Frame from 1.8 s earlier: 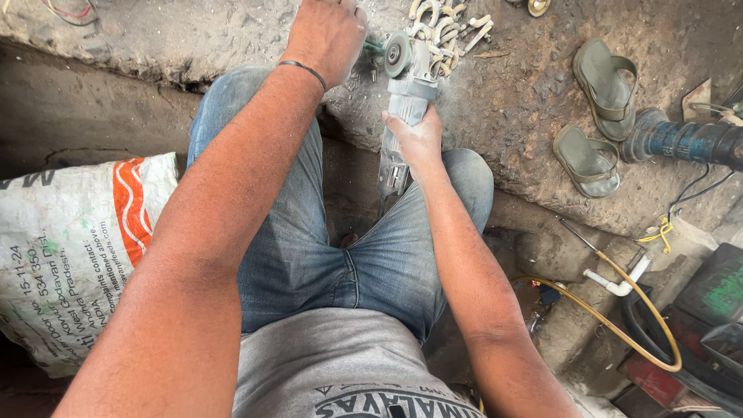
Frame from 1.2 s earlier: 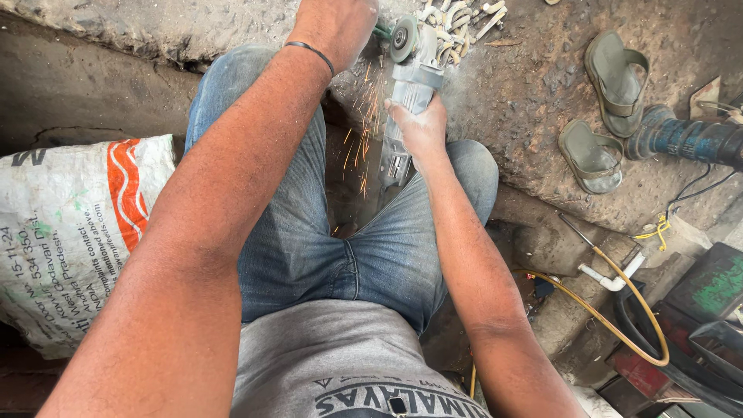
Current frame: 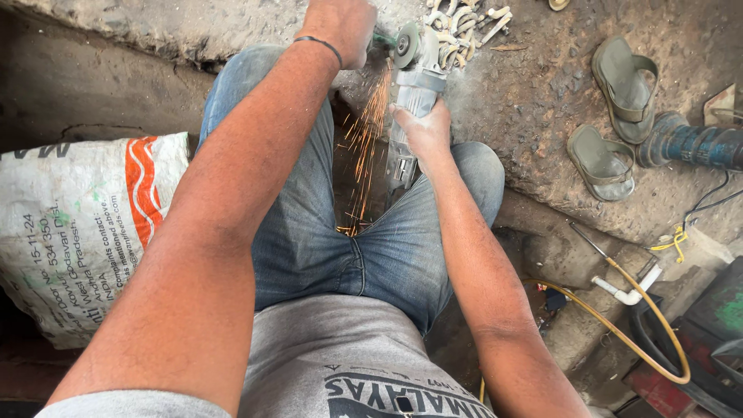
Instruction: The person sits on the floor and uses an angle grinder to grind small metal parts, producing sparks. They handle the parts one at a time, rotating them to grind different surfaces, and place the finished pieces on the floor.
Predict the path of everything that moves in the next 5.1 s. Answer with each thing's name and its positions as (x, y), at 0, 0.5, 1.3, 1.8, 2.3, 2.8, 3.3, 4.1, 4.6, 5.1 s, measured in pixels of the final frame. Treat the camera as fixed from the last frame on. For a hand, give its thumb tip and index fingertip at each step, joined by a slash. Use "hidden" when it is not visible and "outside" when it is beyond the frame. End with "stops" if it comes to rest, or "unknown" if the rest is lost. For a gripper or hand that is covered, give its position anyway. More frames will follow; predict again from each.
green coiled heating element: (377, 39) (377, 43) (376, 38) (376, 44) (380, 47) (387, 25) (382, 34) (381, 35) (384, 34) (380, 27)
left hand: (349, 47)/(354, 36) (348, 49)/(352, 39) (352, 52)/(353, 32) (361, 33)/(364, 25) (358, 29)/(363, 27) (373, 59)/(363, 5) (357, 41)/(363, 14) (358, 13)/(363, 11) (353, 12)/(360, 8) (369, 50)/(356, 24)

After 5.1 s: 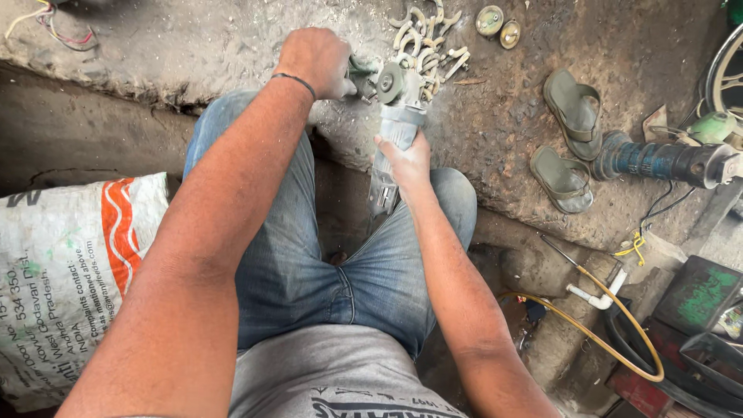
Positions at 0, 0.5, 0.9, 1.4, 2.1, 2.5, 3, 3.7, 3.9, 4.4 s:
grey angle grinder: (398, 131) (397, 128) (396, 128) (411, 122) (463, 114) (468, 111) (463, 111) (436, 125) (442, 124) (446, 120)
green coiled heating element: (354, 69) (350, 69) (355, 67) (345, 56) (298, 4) (298, 4) outside (379, 34) (398, 27) outside
small round metal cap: hidden hidden hidden (372, 134) (399, 108) (420, 88) (435, 101) stops
left hand: (346, 88)/(332, 66) (331, 82)/(334, 62) (330, 80)/(336, 62) (335, 76)/(325, 54) (404, 72)/(387, 56) (387, 80)/(384, 82) (329, 41)/outside (365, 60)/(360, 8) (376, 37)/outside (346, 13)/outside
right hand: (379, 138)/(392, 124) (377, 136)/(391, 124) (376, 137)/(390, 123) (391, 128)/(404, 118) (452, 106)/(454, 102) (457, 106)/(461, 101) (451, 104)/(456, 98) (421, 120)/(442, 111) (429, 120)/(436, 115) (428, 118)/(437, 112)

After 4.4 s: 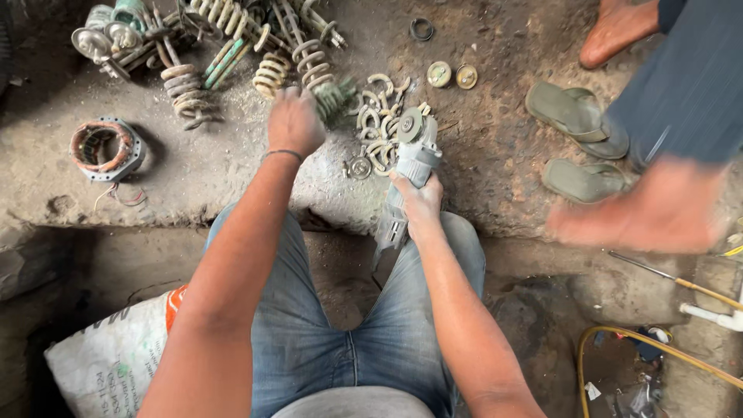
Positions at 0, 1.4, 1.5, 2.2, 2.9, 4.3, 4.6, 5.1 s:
grey angle grinder: (412, 172) (378, 191) (378, 190) (377, 188) stops
green coiled heating element: (330, 100) (326, 146) (326, 144) (328, 145) (324, 140) (334, 146) stops
left hand: (311, 120)/(307, 107) (323, 157)/(321, 136) (320, 156)/(321, 137) (327, 158)/(322, 140) (332, 159)/(321, 137) (334, 168)/(325, 139) stops
right hand: (392, 176)/(405, 168) (363, 202)/(378, 177) (363, 202)/(377, 180) stops

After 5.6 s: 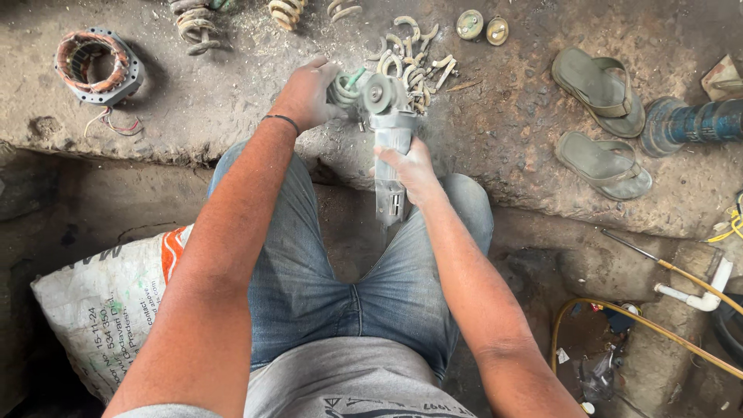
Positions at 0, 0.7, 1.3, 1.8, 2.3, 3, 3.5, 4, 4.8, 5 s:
green coiled heating element: (344, 91) (328, 88) (342, 107) (341, 92) (343, 93) (347, 92) (346, 96) (342, 91) stops
left hand: (341, 118)/(332, 84) (327, 114)/(328, 73) (310, 112)/(330, 81) (336, 109)/(333, 80) (337, 107)/(339, 86) (335, 116)/(343, 82) (338, 119)/(334, 78) (335, 116)/(334, 79) (337, 123)/(331, 88) (335, 122)/(332, 87)
right hand: (378, 149)/(384, 136) (374, 141)/(376, 129) (379, 147)/(393, 126) (376, 150)/(383, 139) (371, 155)/(382, 140) (368, 157)/(378, 141) (375, 153)/(384, 141) (372, 151)/(380, 137) (365, 158)/(374, 142) (365, 158)/(374, 141)

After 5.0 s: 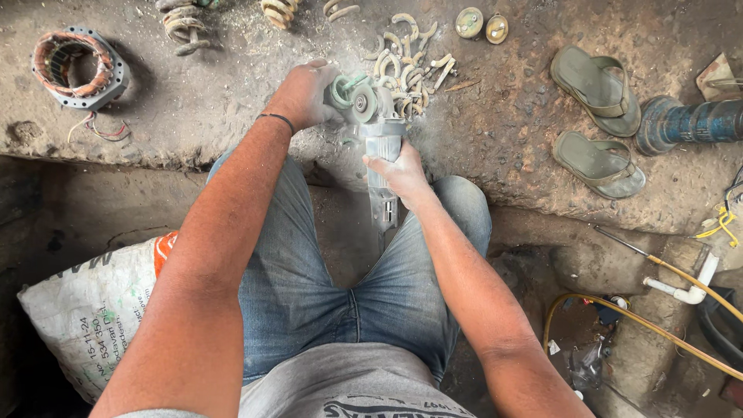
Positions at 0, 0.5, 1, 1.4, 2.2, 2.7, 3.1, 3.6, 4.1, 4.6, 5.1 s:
grey angle grinder: (383, 146) (396, 138) (395, 135) (389, 139) (385, 144) (399, 136) (395, 136) (389, 141) (387, 144) (397, 138) (392, 141)
left hand: (336, 122)/(333, 86) (344, 116)/(330, 72) (337, 110)/(328, 71) (346, 114)/(338, 85) (347, 113)/(335, 87) (343, 117)/(342, 65) (347, 117)/(343, 83) (342, 116)/(340, 88) (349, 118)/(341, 92) (344, 126)/(338, 74) (340, 106)/(333, 85)
right hand: (367, 159)/(376, 141) (379, 148)/(389, 135) (377, 145)/(385, 134) (373, 151)/(382, 135) (368, 159)/(379, 139) (382, 146)/(392, 132) (379, 146)/(390, 132) (373, 154)/(384, 135) (369, 158)/(381, 136) (382, 148)/(392, 135) (375, 151)/(386, 134)

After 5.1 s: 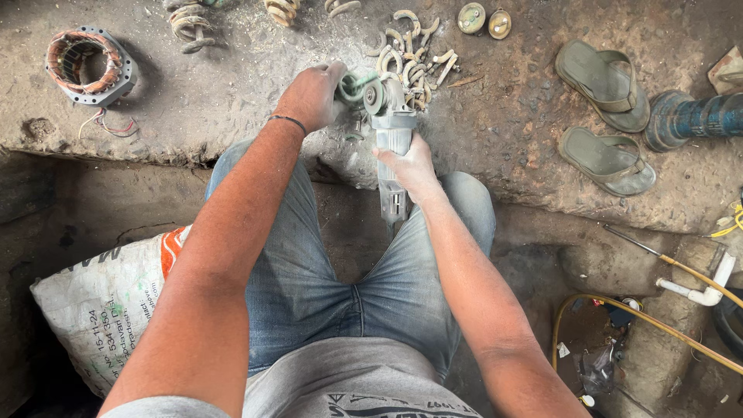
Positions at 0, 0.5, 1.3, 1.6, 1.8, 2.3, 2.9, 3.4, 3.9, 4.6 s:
grey angle grinder: (394, 139) (390, 144) (391, 141) (389, 142) (389, 141) (390, 139) (420, 128) (427, 131) (432, 148) (456, 118)
green coiled heating element: (352, 88) (350, 88) (350, 87) (350, 87) (349, 87) (351, 86) (308, 87) (325, 107) stops
left hand: (342, 104)/(335, 84) (340, 103)/(338, 82) (345, 109)/(340, 83) (347, 111)/(338, 83) (347, 113)/(338, 85) (349, 110)/(340, 84) (312, 95)/(295, 87) unknown
right hand: (377, 149)/(388, 133) (374, 157)/(383, 140) (374, 153)/(386, 136) (373, 155)/(385, 135) (372, 154)/(384, 136) (373, 152)/(386, 132) (402, 134)/(408, 122) (428, 120)/(440, 108) (446, 119)/(456, 113) (442, 118)/(443, 110)

